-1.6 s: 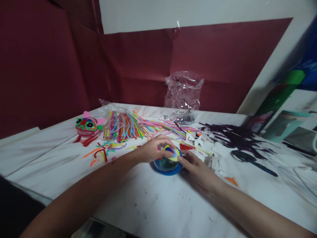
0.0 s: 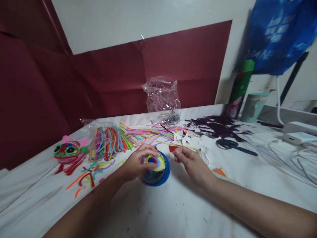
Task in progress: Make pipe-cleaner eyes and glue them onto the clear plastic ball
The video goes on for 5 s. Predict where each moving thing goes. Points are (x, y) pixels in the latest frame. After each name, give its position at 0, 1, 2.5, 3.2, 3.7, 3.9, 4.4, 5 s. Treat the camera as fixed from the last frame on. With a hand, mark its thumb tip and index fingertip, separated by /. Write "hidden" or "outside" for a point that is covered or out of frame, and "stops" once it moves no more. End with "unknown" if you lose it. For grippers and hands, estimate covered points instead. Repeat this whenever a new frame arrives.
right hand: (173, 149)/(176, 159) (191, 133)/(190, 135) (175, 168)/(163, 165) (175, 175)/(163, 169) (174, 175)/(164, 171) stops

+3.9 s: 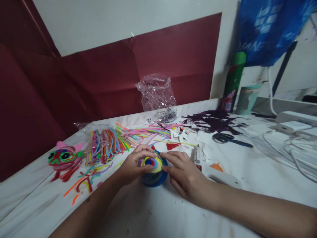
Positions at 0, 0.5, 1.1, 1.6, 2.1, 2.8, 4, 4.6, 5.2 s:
right hand: (172, 175)/(161, 172) (171, 175)/(161, 173) (172, 176)/(161, 172) (172, 173)/(161, 170) (172, 169)/(159, 164) (173, 166)/(167, 166) (171, 156)/(175, 160) (168, 165)/(167, 171) (168, 167)/(168, 174)

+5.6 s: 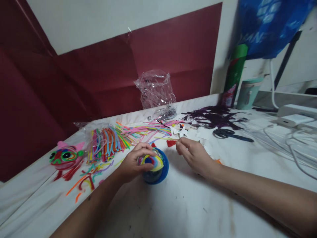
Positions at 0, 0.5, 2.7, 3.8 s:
multicolored coiled pipe-cleaner eye: (153, 163) (152, 162) (148, 167) (150, 167)
left hand: (155, 166)/(156, 157) (154, 166)/(156, 156) (154, 177)/(155, 160) (154, 174)/(155, 159)
right hand: (176, 145)/(178, 154) (172, 170)/(160, 168) unknown

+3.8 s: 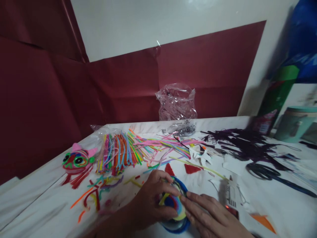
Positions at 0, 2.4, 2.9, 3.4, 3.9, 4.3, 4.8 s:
multicolored coiled pipe-cleaner eye: (172, 205) (174, 209) (173, 209) (173, 212) (176, 206) stops
clear plastic ball with blue rim: (173, 210) (172, 217) (173, 216) (171, 220) (175, 214) stops
left hand: (179, 219)/(180, 196) (184, 231)/(180, 201) (184, 231)/(181, 200) (184, 230)/(181, 200) (185, 230)/(181, 201) (181, 223)/(180, 199) (181, 221)/(180, 197)

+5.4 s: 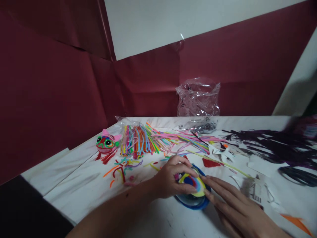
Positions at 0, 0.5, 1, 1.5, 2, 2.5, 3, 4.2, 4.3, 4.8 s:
left hand: (200, 195)/(199, 178) (199, 195)/(199, 177) (198, 193)/(198, 176) (198, 194)/(197, 177) (198, 193)/(197, 177) (197, 191)/(197, 176) (197, 190)/(198, 176) (196, 187)/(195, 174) stops
right hand: (221, 209)/(202, 196) (220, 210)/(201, 194) (221, 207)/(201, 192) (221, 207)/(200, 191) (222, 207)/(202, 194) (222, 207)/(204, 193) (222, 209)/(202, 189) (222, 201)/(203, 189) (221, 202)/(201, 189) (224, 194)/(210, 191)

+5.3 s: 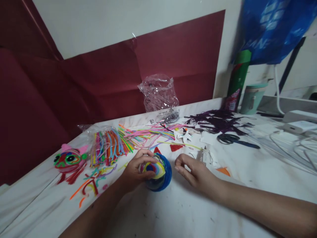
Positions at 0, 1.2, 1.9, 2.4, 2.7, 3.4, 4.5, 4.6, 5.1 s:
multicolored coiled pipe-cleaner eye: (155, 170) (155, 170) (155, 171) (154, 167) (153, 168) (153, 169) (162, 177) (162, 177) (163, 167)
left hand: (156, 175)/(157, 164) (155, 176)/(157, 165) (155, 175)/(157, 164) (153, 172)/(154, 162) (153, 173)/(155, 163) (154, 174)/(156, 163) (167, 187)/(166, 167) (167, 191)/(165, 166) (164, 173)/(155, 155)
right hand: (177, 165)/(181, 172) (179, 157)/(179, 163) (185, 148)/(185, 153) (178, 177)/(166, 176) (172, 179)/(163, 178) (176, 180)/(162, 178) (173, 187)/(158, 179) (173, 187)/(158, 178) (173, 184)/(160, 167)

